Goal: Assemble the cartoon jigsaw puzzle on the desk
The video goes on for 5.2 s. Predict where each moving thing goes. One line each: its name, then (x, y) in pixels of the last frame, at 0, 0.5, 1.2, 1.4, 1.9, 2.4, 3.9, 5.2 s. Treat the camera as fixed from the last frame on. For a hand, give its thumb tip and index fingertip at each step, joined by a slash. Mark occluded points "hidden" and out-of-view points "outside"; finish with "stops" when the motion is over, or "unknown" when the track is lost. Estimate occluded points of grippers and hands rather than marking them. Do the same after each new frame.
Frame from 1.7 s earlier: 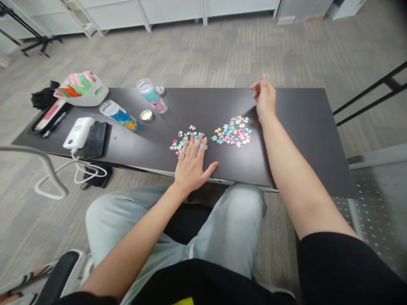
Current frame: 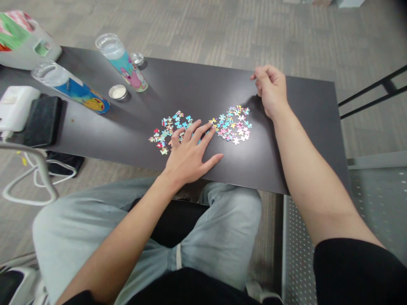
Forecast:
pile of pink and pastel puzzle pieces: (233, 125) (233, 125) (233, 125) (233, 125) (233, 125) (233, 125) (246, 103) (249, 94)
left hand: (220, 153)/(215, 129) (222, 155)/(216, 128) (214, 152)/(214, 133) (222, 160)/(224, 132) (229, 157)/(220, 128) (253, 149)/(222, 117) (191, 152)/(164, 120) (195, 151)/(176, 111)
right hand: (259, 69)/(253, 80) (253, 67)/(250, 82) (254, 67)/(250, 82) (251, 63)/(250, 83) (246, 63)/(249, 82) (255, 66)/(249, 82) (221, 120)/(220, 117) (230, 101)/(252, 82)

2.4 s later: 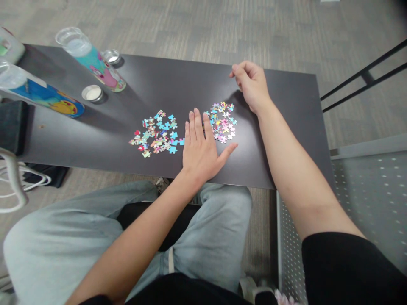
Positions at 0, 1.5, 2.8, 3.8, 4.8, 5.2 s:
pile of blue and red puzzle pieces: (156, 134) (152, 139) (148, 139) (163, 109) (140, 106) (105, 103)
pile of pink and pastel puzzle pieces: (222, 121) (229, 101) (233, 91) (233, 98) stops
turquoise puzzle piece: hidden hidden hidden hidden (182, 105) (147, 101)
left hand: (238, 147)/(207, 116) (176, 154)/(146, 121) (179, 152)/(158, 112) (182, 110)/(179, 90) (174, 128)/(165, 96) (168, 115)/(169, 108)
right hand: (234, 62)/(232, 79) (206, 120)/(205, 115) (215, 99)/(236, 79) (187, 127)/(194, 110) (180, 104)/(186, 104) (142, 104)/(170, 103)

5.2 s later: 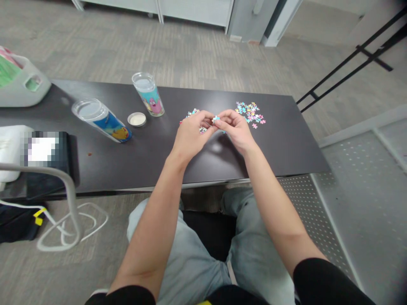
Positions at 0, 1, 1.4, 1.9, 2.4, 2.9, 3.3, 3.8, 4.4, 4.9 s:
white and pink puzzle piece: hidden hidden hidden hidden hidden hidden (203, 136) (208, 144) (215, 148) (215, 148)
left hand: (216, 128)/(216, 123) (177, 130)/(178, 130) (183, 139)/(184, 138) (188, 139)/(184, 132) (195, 137)/(192, 134) (201, 137)/(200, 132) (197, 136)/(204, 137) (208, 146)/(204, 138) (197, 132)/(196, 129) (205, 140)/(203, 135)
right hand: (214, 121)/(217, 120) (220, 126)/(223, 122) (224, 126)/(225, 124) (226, 135)/(228, 133) (224, 135)/(225, 132) (224, 136)/(226, 134) (226, 138)/(226, 136) (224, 138)/(228, 135) (213, 133)/(209, 131) (215, 144)/(217, 139)

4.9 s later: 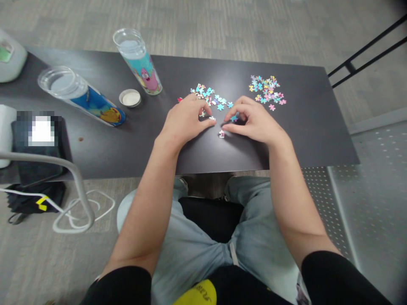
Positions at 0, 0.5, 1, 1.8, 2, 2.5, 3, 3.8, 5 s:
white puzzle piece: (212, 119) (212, 126) (215, 129) (216, 130) (217, 130) (216, 130) (220, 131) stops
left hand: (210, 124)/(208, 118) (210, 128)/(213, 123) (211, 129)/(213, 129) (212, 130)/(214, 129) (214, 130)/(214, 130) (196, 103)/(192, 105) (189, 117)/(186, 112) (180, 101)/(184, 97) (188, 113)/(179, 108)
right hand: (222, 129)/(224, 124) (221, 139)/(224, 131) (219, 133)/(220, 127) (219, 133)/(220, 128) (218, 133)/(220, 128) (221, 129)/(223, 128) (228, 120)/(235, 119) (232, 107)/(233, 107) (220, 112)/(223, 109)

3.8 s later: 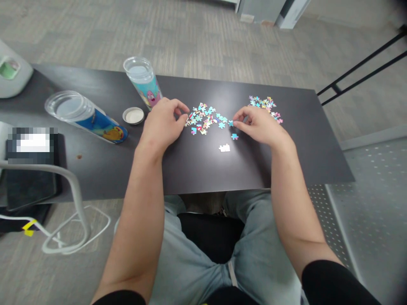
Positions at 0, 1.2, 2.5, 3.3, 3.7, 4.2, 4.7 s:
pale green and yellow puzzle piece: hidden hidden (207, 127) (205, 133) (209, 141) (207, 142) (205, 142)
left hand: (184, 119)/(188, 115) (191, 130)/(182, 125) (197, 150)/(194, 146) (192, 143)/(190, 145) (196, 152)/(195, 145) (203, 141)/(205, 138) (200, 144)/(202, 142)
right hand: (233, 125)/(234, 125) (223, 130)/(226, 127) (208, 130)/(207, 128) (209, 136)/(202, 136) (210, 144)/(210, 140) (213, 143)/(214, 145) (205, 152)/(206, 150)

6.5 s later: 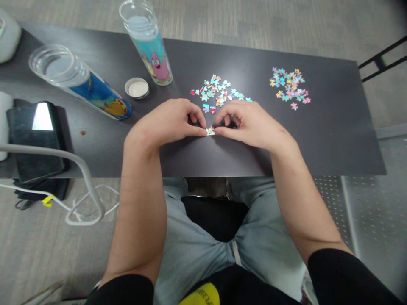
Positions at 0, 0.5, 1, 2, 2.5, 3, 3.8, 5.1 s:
blue and red puzzle piece: hidden hidden (211, 108) (208, 108) (205, 104) (205, 105) (207, 105) (192, 130)
left hand: (204, 134)/(203, 130) (212, 132)/(207, 129) (209, 113)/(209, 107) (201, 106)/(208, 107) (197, 103)/(200, 100) (198, 104)/(195, 95) (202, 108)/(195, 98) (196, 128)/(191, 124)
right hand: (219, 130)/(219, 129) (254, 101)/(257, 98) (249, 123)/(252, 117) (256, 103)/(261, 102) (259, 104)/(254, 103) (245, 99)/(241, 96) (234, 103)/(230, 102) (243, 98)/(236, 95)

